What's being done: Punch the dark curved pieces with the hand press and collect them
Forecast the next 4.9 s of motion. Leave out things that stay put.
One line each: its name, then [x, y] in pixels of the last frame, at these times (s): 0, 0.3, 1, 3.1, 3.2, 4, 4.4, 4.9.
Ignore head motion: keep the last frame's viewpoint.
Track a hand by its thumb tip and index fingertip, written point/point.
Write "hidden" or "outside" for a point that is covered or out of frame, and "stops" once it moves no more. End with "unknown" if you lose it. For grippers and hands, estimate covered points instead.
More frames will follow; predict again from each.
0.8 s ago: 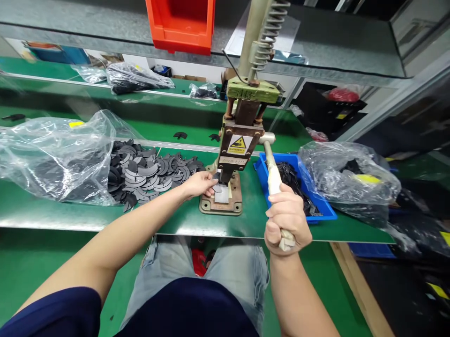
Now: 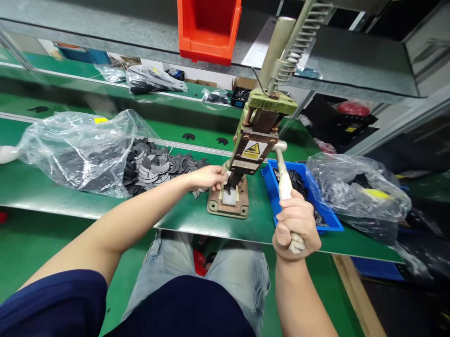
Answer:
tape-wrapped press lever: [285, 185] [285, 187] [284, 186] [360, 146] stops
thin black strip: hidden hidden hidden [234, 213] [236, 216] [236, 227] [240, 228] hidden
dark curved piece: [229, 185] [229, 185] [229, 185] [231, 213] [231, 215] [223, 227] [227, 231] [268, 182]
dark curved piece: hidden hidden [198, 175] [221, 207] [220, 209] [227, 214] [223, 221] [268, 178]
left hand: [229, 181]/[225, 181] [188, 184]/[186, 182] [199, 179]/[197, 175] [230, 210]/[216, 214] [231, 211]/[216, 215] [231, 216]/[212, 219] [233, 221]/[228, 222] [220, 228]/[211, 234]
right hand: [279, 223]/[280, 229] [278, 222]/[281, 228] [279, 222]/[280, 228] [225, 213]/[224, 212] [226, 215]/[226, 216] [231, 228]/[227, 223] [235, 229]/[232, 225] [272, 174]/[274, 177]

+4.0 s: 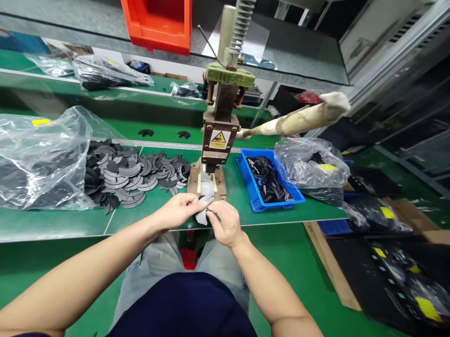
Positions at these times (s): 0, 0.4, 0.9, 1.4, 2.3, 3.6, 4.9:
tape-wrapped press lever: [297, 121] [297, 121] [297, 121] [297, 121] [297, 121] [297, 121] [250, 167]
dark curved piece: [202, 215] [206, 218] [241, 168] hidden hidden hidden hidden
dark curved piece: [203, 203] [200, 210] [240, 164] hidden hidden hidden hidden
thin black strip: hidden hidden hidden hidden [266, 187] [211, 214] hidden
left hand: [207, 204]/[190, 210] [209, 208]/[206, 210] [200, 218]/[193, 225] [200, 217]/[193, 224] [202, 222]/[196, 224] [207, 221]/[209, 214] [199, 180]/[205, 179]
right hand: [209, 215]/[205, 211] [213, 215]/[210, 212] [243, 160]/[245, 162] [256, 157]/[259, 152] [263, 188]/[265, 185] [221, 218]/[220, 203] [244, 198]/[245, 199]

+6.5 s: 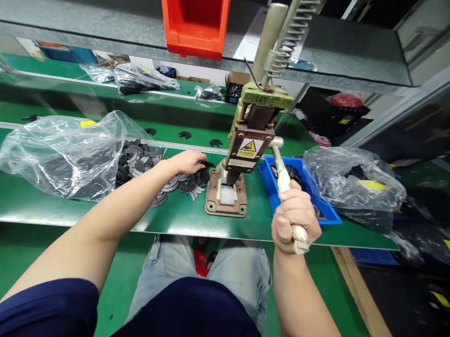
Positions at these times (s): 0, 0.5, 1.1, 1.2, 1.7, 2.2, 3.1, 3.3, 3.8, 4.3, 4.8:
tape-wrapped press lever: [284, 183] [284, 184] [285, 184] [285, 182] [284, 182] [284, 182] [282, 181] [283, 182] [283, 181] [365, 128] [361, 137]
thin black strip: hidden hidden hidden hidden hidden hidden hidden hidden hidden [225, 186] [229, 216]
dark curved piece: [207, 166] [222, 189] [223, 187] [222, 184] [226, 185] [226, 185] [226, 185] [226, 185] [226, 185] [224, 185] [224, 217]
dark curved piece: hidden hidden hidden hidden hidden hidden [213, 183] [217, 180] [218, 179] [215, 185] [212, 211]
left hand: [204, 167]/[205, 165] [229, 183]/[220, 182] [229, 185]/[226, 181] [232, 185]/[228, 181] [187, 176]/[188, 172] [183, 192]/[189, 187] [220, 181]/[212, 182] [222, 181]/[216, 182] [225, 183]/[216, 182] [223, 181]/[214, 183] [221, 212]/[209, 213]
right hand: [278, 216]/[281, 221] [280, 217]/[281, 222] [282, 219]/[282, 222] [283, 217]/[282, 222] [280, 216]/[281, 221] [278, 216]/[282, 221] [277, 215]/[282, 221] [277, 216]/[283, 221] [282, 215]/[284, 222] [341, 154]/[376, 110] [218, 216]/[219, 214]

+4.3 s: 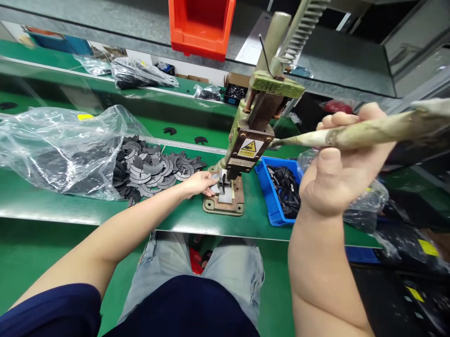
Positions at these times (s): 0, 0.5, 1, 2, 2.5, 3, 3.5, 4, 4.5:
thin black strip: [224, 185] [229, 214] [227, 217] [230, 226] [248, 204] hidden hidden hidden hidden
dark curved piece: [224, 183] [223, 214] [219, 215] [221, 225] [243, 207] hidden hidden hidden hidden
dark curved piece: [214, 183] [212, 209] [210, 210] [215, 223] [239, 202] hidden hidden hidden hidden
left hand: [222, 180]/[213, 182] [222, 210]/[209, 210] [222, 210]/[210, 211] [223, 216]/[217, 216] [210, 220]/[200, 226] [208, 225]/[200, 231] [209, 227]/[201, 231] [210, 224]/[202, 227] [211, 223]/[208, 224]
right hand: [337, 157]/[368, 119] [218, 214]/[219, 212] [222, 219]/[222, 214] [226, 229]/[224, 225] [251, 200]/[249, 200] unknown

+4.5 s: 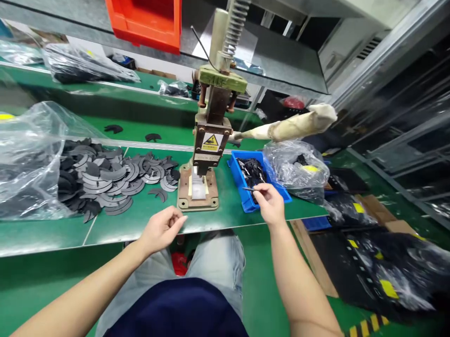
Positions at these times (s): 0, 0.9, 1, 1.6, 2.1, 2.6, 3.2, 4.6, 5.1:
tape-wrapped press lever: [288, 128] [288, 128] [288, 128] [283, 126] [242, 169] stops
thin black strip: [252, 189] [198, 219] [199, 218] hidden hidden hidden hidden hidden hidden
left hand: [185, 219]/[182, 221] [196, 225]/[200, 217] [194, 224]/[199, 219] [190, 181]/[196, 180] [190, 181]/[197, 181] [149, 163]/[154, 151] [156, 166]/[162, 163] [201, 179]/[198, 177] [153, 166]/[160, 158]
right hand: [254, 191]/[253, 189] [206, 215]/[205, 215] [205, 215]/[204, 216] [298, 111]/[288, 112] [238, 200]/[242, 208] stops

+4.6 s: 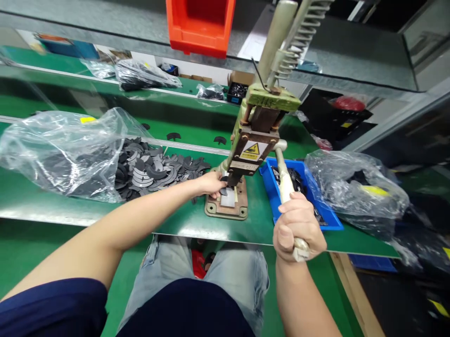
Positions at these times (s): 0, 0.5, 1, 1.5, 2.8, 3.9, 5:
tape-wrapped press lever: [286, 185] [287, 184] [285, 184] [286, 185] [372, 145] stops
dark curved piece: [224, 186] [227, 186] [227, 186] [227, 186] [227, 215] [222, 223] hidden
dark curved piece: hidden hidden [203, 162] [218, 183] [215, 212] [223, 214] hidden
left hand: [230, 186]/[228, 184] [186, 168]/[192, 161] [205, 166]/[201, 168] [224, 182]/[216, 183] [225, 212]/[210, 214] [228, 214]/[216, 215] [220, 232]/[213, 236]
right hand: [281, 224]/[284, 233] [280, 223]/[283, 233] [281, 222]/[284, 232] [280, 222]/[283, 232] [219, 216]/[221, 214] [230, 227]/[227, 221] [289, 166]/[294, 161]

